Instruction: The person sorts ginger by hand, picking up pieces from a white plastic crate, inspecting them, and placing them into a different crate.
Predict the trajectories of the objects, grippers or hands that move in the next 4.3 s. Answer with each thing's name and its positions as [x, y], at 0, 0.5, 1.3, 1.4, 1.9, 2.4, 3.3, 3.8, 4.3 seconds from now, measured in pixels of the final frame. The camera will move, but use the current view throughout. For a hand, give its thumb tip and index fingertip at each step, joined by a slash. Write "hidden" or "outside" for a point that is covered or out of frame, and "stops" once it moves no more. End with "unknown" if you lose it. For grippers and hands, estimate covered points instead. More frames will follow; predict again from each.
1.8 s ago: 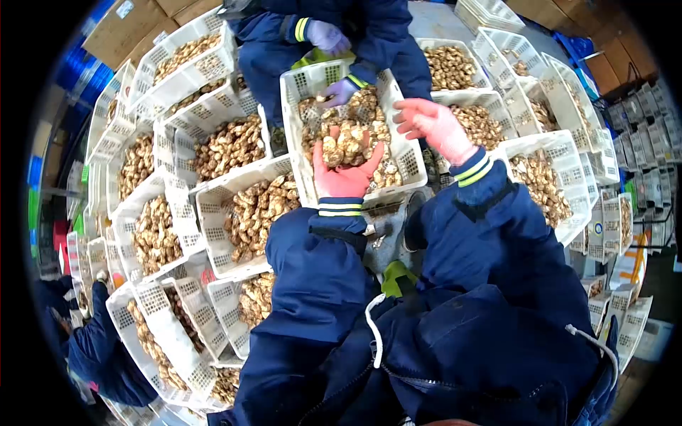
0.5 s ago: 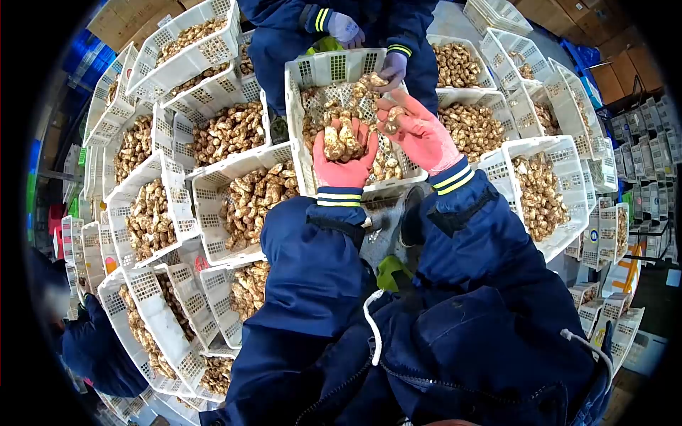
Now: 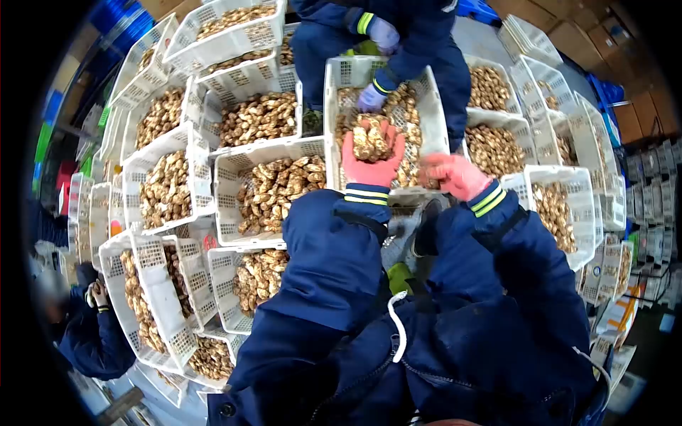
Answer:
handful of ginger pieces: [373, 141] [343, 151] [360, 145] [361, 145] [349, 143] [364, 143] [359, 139] [359, 147] [361, 151]
small knobby ginger piece: [426, 175] [386, 151] hidden hidden hidden hidden hidden hidden hidden
pale ginger piece: hidden hidden [358, 118] [362, 112] [500, 110] hidden hidden hidden hidden
tapered ginger piece: hidden hidden hidden hidden hidden hidden [379, 141] [372, 139] [402, 131]
left hand: [350, 131]/[365, 121] [320, 144]/[331, 134] [339, 129]/[359, 117] [340, 129]/[360, 117] [326, 133]/[344, 119] [338, 132]/[357, 115] [339, 130]/[360, 113] [343, 133]/[364, 119] [341, 135]/[357, 124]
right hand: [436, 176]/[420, 166] [380, 140]/[378, 134] [371, 113]/[357, 103] [377, 108]/[363, 98] [522, 116]/[507, 102] [384, 152]/[387, 137] [582, 180]/[570, 159] [385, 127]/[376, 128] [421, 123]/[400, 106]

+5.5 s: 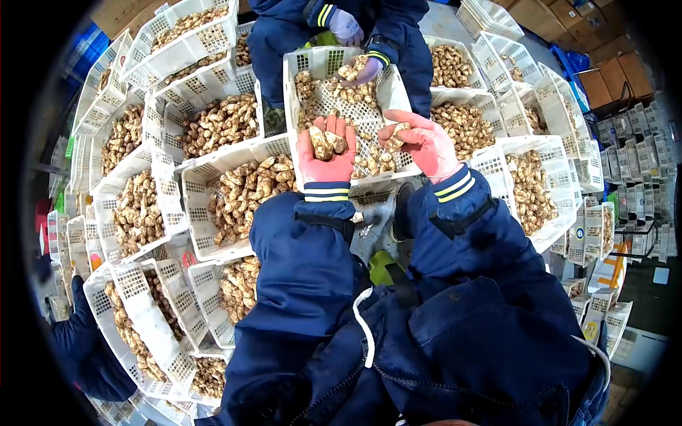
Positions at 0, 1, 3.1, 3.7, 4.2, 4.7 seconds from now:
tapered ginger piece: [396, 136] [417, 138] hidden hidden hidden hidden
handful of ginger pieces: hidden hidden [347, 167] [344, 108] [350, 113] [343, 117]
short pale ginger piece: hidden hidden hidden hidden [371, 125] [386, 117]
elongated ginger piece: hidden hidden hidden [339, 122] [351, 133] [349, 138]
left hand: [303, 131]/[319, 116] [304, 130]/[318, 116] [347, 166]/[343, 146] [323, 98]/[345, 89] [333, 108]/[353, 92] [322, 109]/[348, 94]
right hand: [403, 126]/[388, 114] [425, 128]/[411, 116] [351, 172]/[342, 158] [380, 87]/[369, 74] [385, 130]/[382, 110] [396, 117]/[387, 98]

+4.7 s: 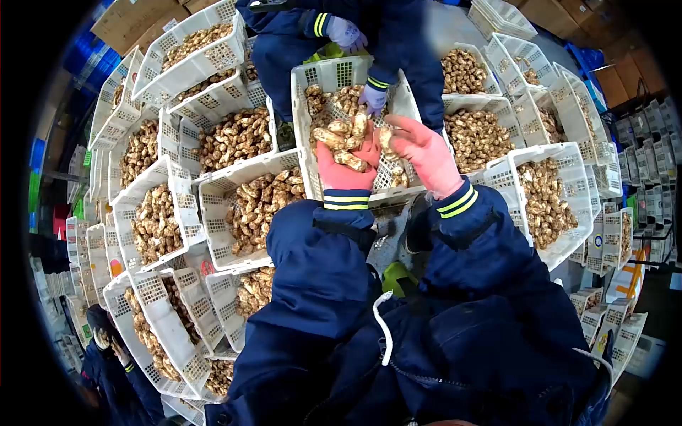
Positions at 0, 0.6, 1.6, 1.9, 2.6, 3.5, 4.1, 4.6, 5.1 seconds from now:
handful of ginger pieces: [344, 140] [344, 142] [345, 144] [354, 147] [353, 153] [267, 192] [307, 178] [324, 171] [331, 168]
short pale ginger piece: [386, 140] [446, 133] [411, 122] [380, 122] [398, 126] [275, 139] hidden hidden hidden
elongated ginger piece: [328, 137] [328, 139] [334, 139] [345, 139] [343, 140] [252, 186] [276, 155] [359, 120] [385, 132]
elongated ginger piece: [351, 161] [350, 161] [353, 162] [359, 164] [357, 165] [274, 198] [307, 180] [322, 176] [329, 174]
left hand: [322, 133]/[348, 116] [319, 134]/[345, 117] [321, 137]/[345, 118] [332, 136]/[356, 120] [331, 138]/[353, 125] [245, 190]/[251, 171] [277, 156]/[290, 146] [298, 150]/[311, 137] [305, 147]/[319, 133]
right hand: [395, 140]/[387, 119] [449, 132]/[441, 111] [419, 116]/[406, 94] [373, 128]/[361, 109] [409, 111]/[390, 100] [274, 121]/[272, 123] [279, 158]/[271, 143] [365, 112]/[347, 100] [396, 115]/[374, 112]

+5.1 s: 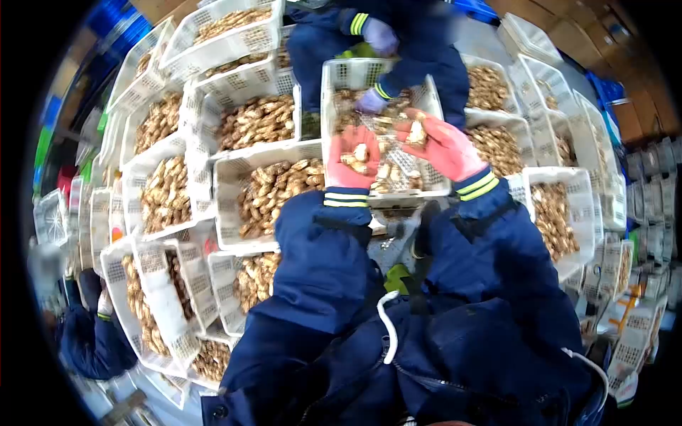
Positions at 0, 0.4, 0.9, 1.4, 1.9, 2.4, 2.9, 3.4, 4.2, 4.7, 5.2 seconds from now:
handful of ginger pieces: [357, 159] [354, 155] [354, 155] [362, 147] [356, 149] [358, 149] [356, 150] [385, 147] hidden hidden hidden
elongated ginger piece: [355, 164] [351, 160] [352, 160] [386, 137] [378, 134] [375, 142] [396, 136] hidden hidden hidden hidden
left hand: [336, 135]/[350, 124] [327, 133]/[348, 119] [317, 135]/[343, 114] [326, 135]/[348, 121] [328, 131]/[347, 123] [333, 132]/[346, 121] [329, 132]/[346, 124] [373, 140]/[379, 125] [327, 138]/[342, 133] [380, 166]/[363, 160] [364, 137]/[383, 140]
right hand: [428, 116]/[407, 111] [489, 99]/[478, 95] [362, 151]/[362, 128] [395, 137]/[380, 127] [390, 133]/[380, 125] [387, 142]/[374, 132] [414, 133]/[403, 122] [384, 152]/[380, 134] [410, 142]/[404, 138] [375, 155]/[375, 147] [367, 144]/[369, 149]

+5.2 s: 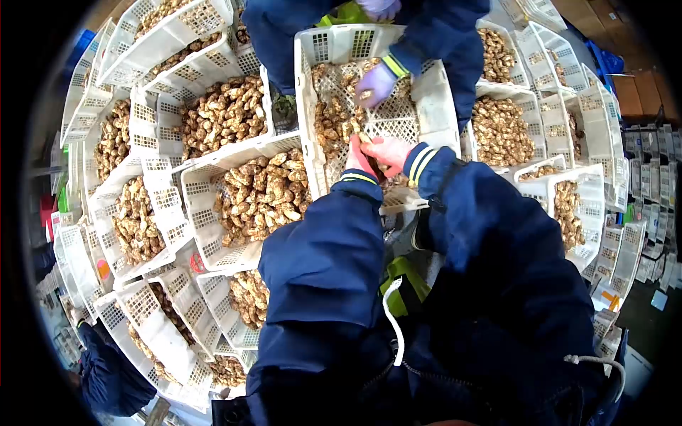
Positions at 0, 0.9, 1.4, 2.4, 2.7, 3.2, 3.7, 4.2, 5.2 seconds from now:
thick ginger piece: hidden [416, 162] [485, 152] hidden hidden hidden hidden hidden hidden
knobby ginger piece: hidden hidden [457, 153] [453, 151] [460, 150] [520, 83] hidden hidden hidden
stubby brown ginger piece: hidden hidden [409, 159] [403, 162] [403, 161] [405, 160] [417, 152] [443, 144] [451, 140]
left hand: [355, 132]/[379, 133] [377, 141]/[405, 124] [377, 141]/[400, 126] [374, 139]/[398, 130] [375, 139]/[398, 129] [376, 139]/[400, 131] [372, 138]/[396, 121] [377, 138]/[405, 129] [388, 137]/[414, 128]
right hand: [361, 145]/[363, 147] [428, 186]/[430, 144] [472, 161]/[457, 134] [465, 154]/[448, 130] [470, 151]/[456, 125] [521, 95]/[510, 86] [420, 157]/[412, 130] [455, 150]/[440, 115] [461, 141]/[444, 112]

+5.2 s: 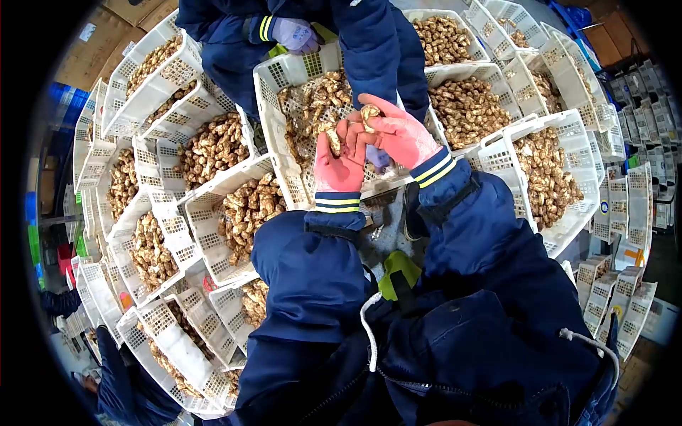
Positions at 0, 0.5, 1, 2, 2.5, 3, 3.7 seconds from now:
slender ginger piece: [331, 137] [340, 133] [360, 122] [550, 115] hidden hidden hidden
left hand: [321, 131]/[342, 118] [331, 135]/[327, 122] [335, 126]/[353, 112] [330, 135]/[346, 126] [317, 145]/[332, 138] [323, 148]/[342, 149] [303, 152]/[320, 148]
right hand: [375, 114]/[361, 97] [463, 71]/[451, 65] [362, 128]/[355, 104] [571, 129]/[554, 105] [362, 102]/[355, 99] [318, 129]/[315, 106] [345, 120]/[339, 116]

